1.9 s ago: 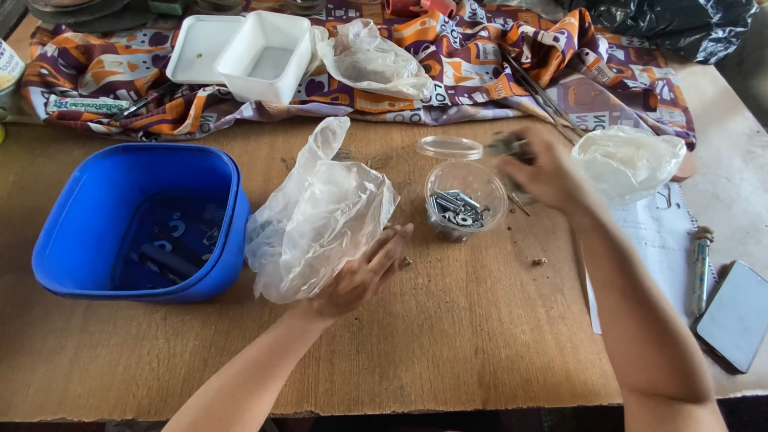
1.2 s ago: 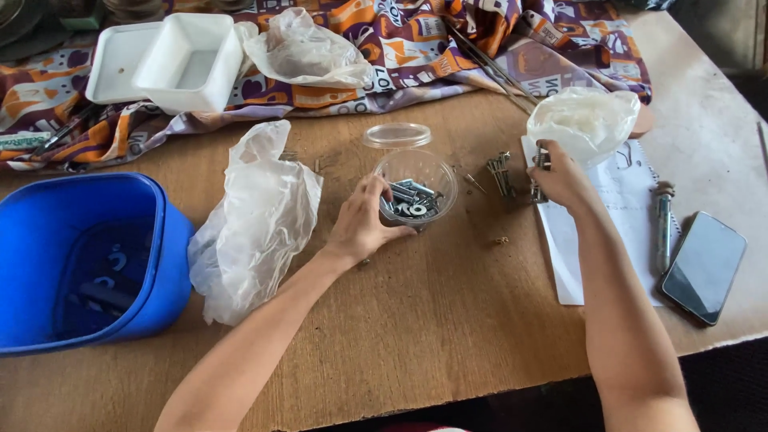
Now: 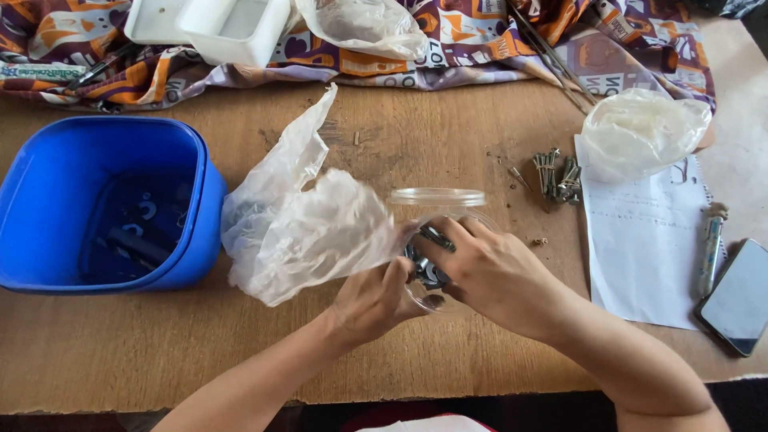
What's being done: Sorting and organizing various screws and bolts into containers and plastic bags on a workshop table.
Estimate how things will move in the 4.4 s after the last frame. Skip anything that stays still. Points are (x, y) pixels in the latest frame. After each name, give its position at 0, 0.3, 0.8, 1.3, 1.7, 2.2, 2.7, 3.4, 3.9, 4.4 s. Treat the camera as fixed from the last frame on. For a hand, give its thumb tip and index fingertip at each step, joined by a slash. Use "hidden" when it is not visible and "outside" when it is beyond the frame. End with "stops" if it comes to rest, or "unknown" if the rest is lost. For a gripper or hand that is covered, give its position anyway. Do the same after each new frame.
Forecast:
clear round plastic container with hinged lid: (437, 252) (433, 247) (438, 247) (438, 238) (429, 236) (431, 236) (433, 234) (429, 234) (428, 226) (413, 210)
heap of silver bolts and screws: (426, 254) (422, 253) (423, 249) (418, 242) (421, 235) (423, 232) (422, 233) (419, 231) (416, 226) (404, 212)
left hand: (444, 302)/(408, 270) (440, 298)/(405, 271) (436, 305)/(408, 274) (436, 294)/(407, 266) (431, 292)/(401, 262) (428, 289)/(401, 265) (424, 286)/(404, 267) (414, 275)/(402, 263) (415, 269)/(404, 255) (413, 255)/(383, 243)
right hand: (442, 283)/(413, 239) (448, 248)/(430, 243) (445, 280)/(417, 249) (434, 274)/(409, 259) (449, 232)/(442, 225) (463, 250)/(456, 241) (455, 237)/(441, 237) (443, 232)/(437, 223) (459, 245)/(435, 233) (465, 184)/(455, 172)

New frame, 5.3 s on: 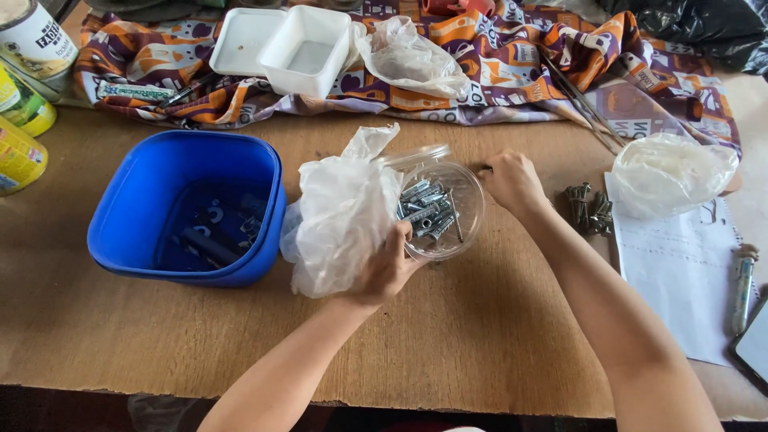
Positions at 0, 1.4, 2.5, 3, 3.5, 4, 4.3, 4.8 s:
clear round plastic container with hinged lid: (437, 210) (444, 213) (456, 118) (427, 128) (541, 106) (526, 121) (527, 115) (549, 124)
large crumpled translucent plastic bag: (343, 216) (343, 216) (307, 169) (307, 169) (312, 173) (351, 194) (351, 194) (305, 160)
heap of silver bolts and screws: (427, 209) hidden (468, 119) (418, 144) stops
left hand: (443, 248)/(416, 242) (449, 258)/(427, 213) (380, 192)/(324, 165) (370, 197)/(328, 167) (374, 195)/(334, 170) (432, 299)/(433, 277) (319, 244)/(331, 208) (267, 174)/(253, 140)
right hand: (484, 173)/(484, 166) (403, 245)/(408, 219) (457, 130)/(490, 108) (428, 160)/(433, 109) (576, 84)/(552, 99) (534, 134)/(559, 97) (537, 120)/(545, 113) (602, 82)/(599, 90)

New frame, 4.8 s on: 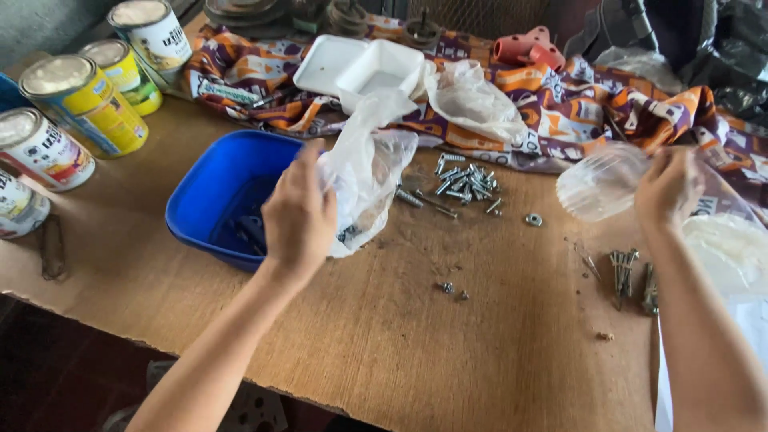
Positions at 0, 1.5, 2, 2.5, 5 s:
clear round plastic container with hinged lid: (602, 182) (563, 189) (592, 167) (603, 151) (603, 190)
large crumpled translucent plastic bag: (362, 174) (391, 183) (374, 191) (375, 189) (358, 170)
blue plastic tub: (238, 199) (238, 199) (238, 199) (238, 199) (262, 244)
left hand: (324, 180)/(320, 149) (366, 236)/(372, 224) (359, 246)/(359, 245) (362, 248)/(361, 246) unknown
right hand: (665, 151)/(661, 158) (577, 203)/(582, 197) (616, 150)/(632, 140) (584, 172)/(613, 152) (309, 300)/(302, 295)

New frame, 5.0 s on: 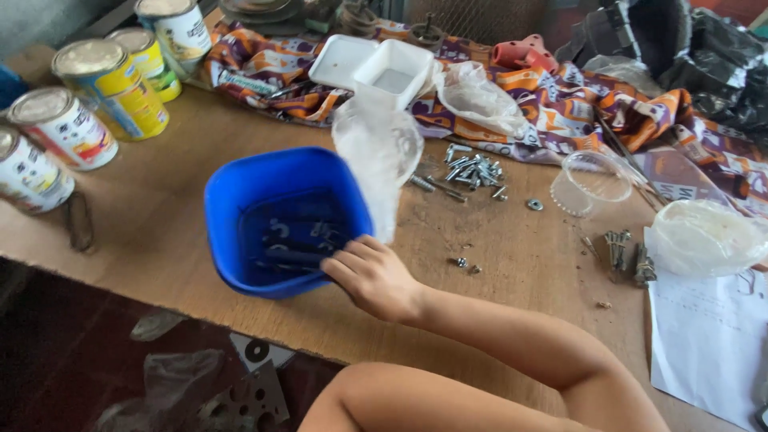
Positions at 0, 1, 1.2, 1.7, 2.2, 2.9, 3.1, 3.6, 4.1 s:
blue plastic tub: (288, 222) (358, 164) (451, 176) (503, 195) (487, 182) (493, 184) (494, 185) (491, 185) (492, 195)
right hand: (335, 272)/(326, 270) (413, 265)/(409, 258) (482, 273)/(475, 264) (525, 269)/(513, 266) (498, 255)/(501, 248) (495, 234)/(503, 235) (496, 236)/(502, 238) (499, 220)/(504, 216) (505, 180)/(497, 157)

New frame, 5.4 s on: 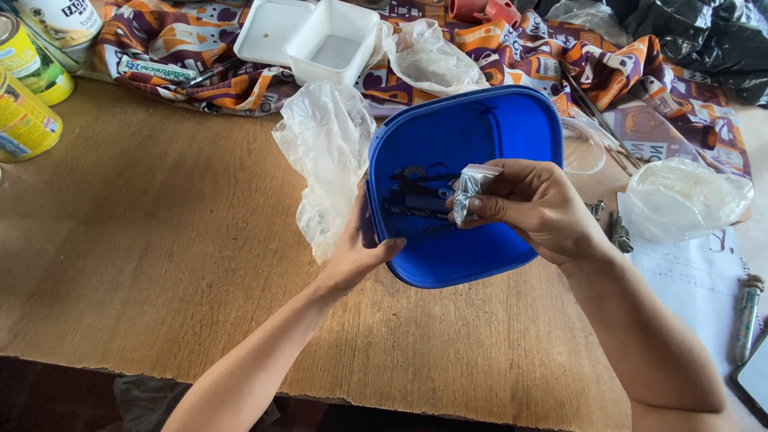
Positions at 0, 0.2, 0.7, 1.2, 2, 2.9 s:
blue plastic tub: (464, 186) (466, 187) (467, 188) (473, 185) (372, 209) (428, 256)
small zip bag of screws: (472, 192) (472, 199) (537, 144) (684, 172) (507, 266) hidden
left hand: (401, 244)/(370, 174) (404, 244)/(373, 175) (399, 243)/(376, 172) (397, 244)/(384, 177) (327, 317)/(317, 250) (377, 345)/(354, 266)
right hand: (469, 203)/(463, 183) (468, 208)/(463, 188) (552, 145)/(526, 145) (688, 163)/(687, 154) (501, 256)/(501, 253) (400, 273)/(400, 263)

